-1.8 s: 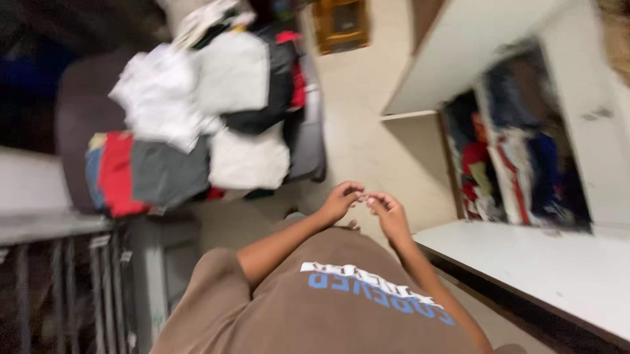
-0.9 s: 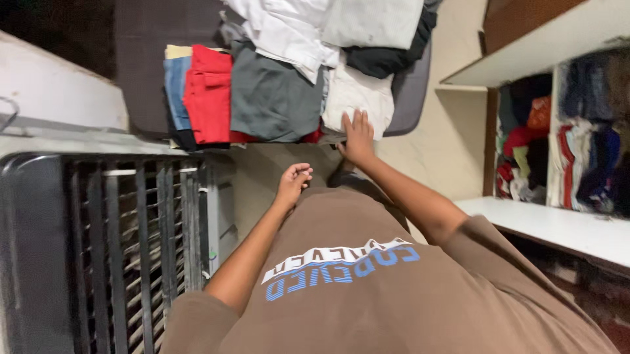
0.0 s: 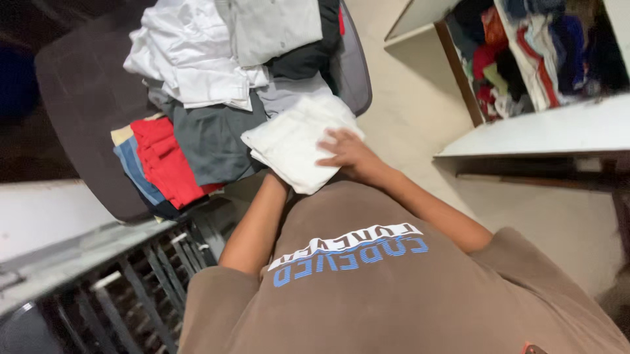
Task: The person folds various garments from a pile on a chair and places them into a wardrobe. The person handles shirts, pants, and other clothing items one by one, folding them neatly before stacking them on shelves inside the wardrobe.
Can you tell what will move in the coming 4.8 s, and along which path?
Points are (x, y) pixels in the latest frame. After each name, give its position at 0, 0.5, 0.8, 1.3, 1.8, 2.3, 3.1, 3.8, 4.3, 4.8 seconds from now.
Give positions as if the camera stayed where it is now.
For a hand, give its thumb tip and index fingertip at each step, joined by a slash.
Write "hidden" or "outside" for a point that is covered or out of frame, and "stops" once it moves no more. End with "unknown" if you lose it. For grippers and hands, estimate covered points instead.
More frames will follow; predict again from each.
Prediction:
folded off-white pants: (299, 141) (386, 111) (442, 108) (487, 94) (530, 50) outside outside outside outside hidden
left hand: (278, 121)/(315, 113) (372, 95)/(412, 90) (409, 76)/(453, 67) (460, 45)/(489, 49) outside/(546, 4) outside outside (582, 19)/(583, 36) (530, 90)/(527, 101) (448, 130)/(454, 127)
right hand: (336, 165)/(317, 160) (427, 150)/(434, 125) (498, 144)/(508, 117) (557, 118)/(566, 94) (607, 54)/(627, 35) outside outside (567, 38)/(564, 36) (501, 113)/(499, 90) (423, 155)/(409, 137)

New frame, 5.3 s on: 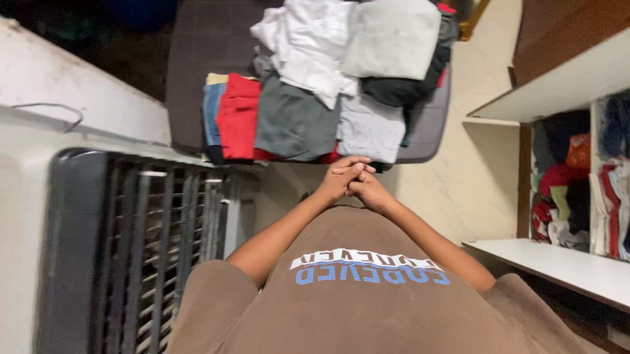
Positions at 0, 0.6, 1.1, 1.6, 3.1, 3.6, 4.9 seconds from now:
dark grey-green garment: (295, 120) (315, 114) (332, 127) (370, 120) (449, 187) (505, 238) outside
left hand: (360, 167)/(367, 163) (307, 130)/(278, 119) (336, 143)/(323, 132) (370, 160)/(369, 129) (396, 200)/(388, 159) (437, 231)/(459, 212) outside
right hand: (349, 188)/(335, 172) (353, 157)/(348, 152) (362, 129)/(364, 123) (413, 123)/(382, 123) (481, 172)/(443, 157) (602, 223)/(565, 194) outside

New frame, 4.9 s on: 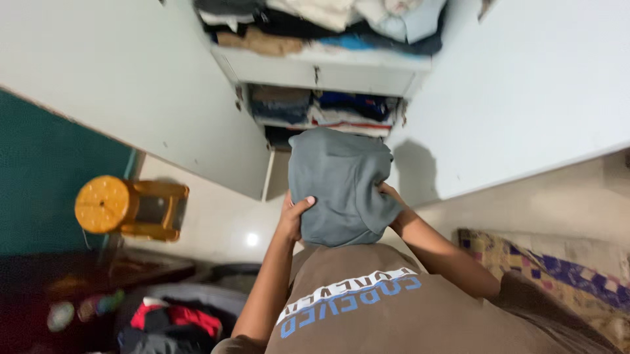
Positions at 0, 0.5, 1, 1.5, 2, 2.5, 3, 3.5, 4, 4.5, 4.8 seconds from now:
dark grey-green garment: (340, 187) (310, 72) outside outside outside stops
left hand: (313, 202)/(310, 179) (247, 95)/(256, 84) (242, 100)/(243, 97) (242, 99)/(242, 98) (268, 105)/(274, 102) (269, 141)/(272, 136) (303, 251)/(303, 243) (291, 331)/(289, 323) outside outside outside
right hand: (377, 169)/(347, 176) (342, 18)/(314, 32) outside outside (274, 74)/(280, 54) (304, 136)/(303, 125) (315, 233)/(308, 219) (302, 319)/(293, 304) outside outside outside

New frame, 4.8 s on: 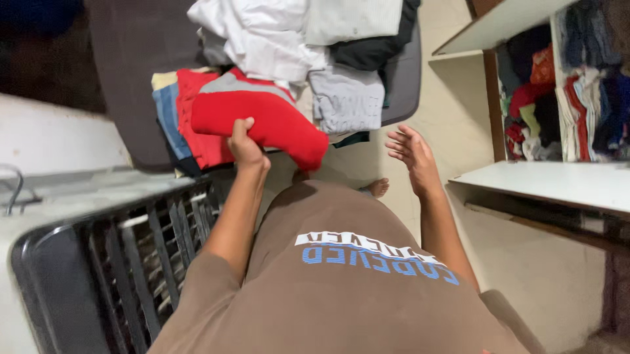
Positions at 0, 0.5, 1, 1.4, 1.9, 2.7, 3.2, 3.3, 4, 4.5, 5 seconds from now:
red and grey sweater: (258, 116) (458, 176) (535, 205) (537, 169) (604, 61) outside outside stops
left hand: (246, 120)/(247, 113) (339, 139)/(367, 119) (418, 151)/(434, 150) (457, 128)/(466, 132) (572, 7)/(572, 27) (556, 20)/(550, 33) outside outside (572, 61)/(569, 68) (424, 122)/(422, 126) (372, 119)/(374, 123)
right hand: (418, 137)/(401, 128) (478, 125)/(433, 119) (591, 205)/(547, 183) (581, 191)/(552, 176) outside/(626, 92) outside outside outside (607, 84)/(569, 83) (492, 115)/(459, 117) (437, 95)/(412, 107)

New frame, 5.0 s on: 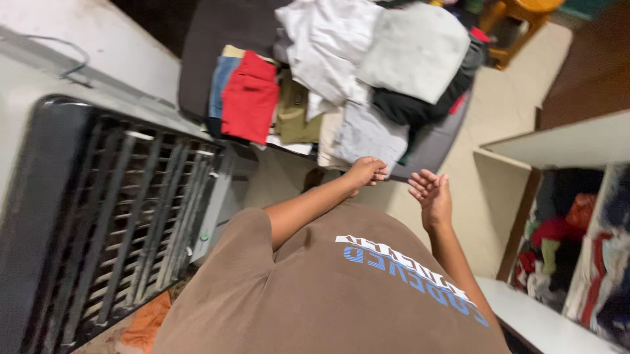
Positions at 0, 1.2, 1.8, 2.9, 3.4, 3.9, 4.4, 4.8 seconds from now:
folded red pants: (249, 98) (291, 86) (351, 109) (461, 270) (523, 255) outside outside outside
left hand: (383, 164)/(383, 168) (294, 112)/(301, 104) (303, 116)/(314, 101) (443, 239)/(445, 231) (526, 214)/(511, 217) outside outside outside
right hand: (447, 175)/(422, 172) (361, 130)/(340, 139) (383, 138)/(379, 120) (449, 288)/(468, 286) (510, 274)/(542, 284) outside outside outside

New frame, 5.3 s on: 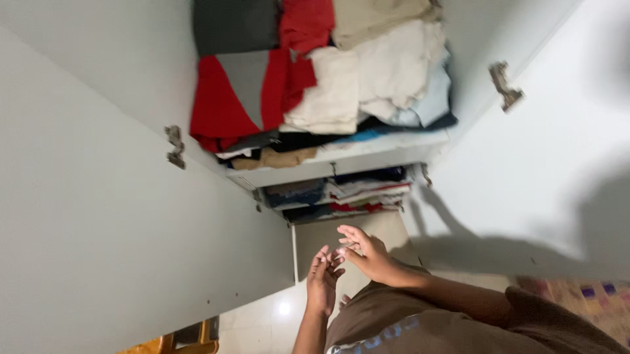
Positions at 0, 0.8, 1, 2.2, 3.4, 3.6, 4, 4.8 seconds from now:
left hand: (322, 258)/(326, 247) outside/(451, 349) outside outside outside outside outside outside
right hand: (342, 246)/(341, 223) outside outside outside outside outside outside outside

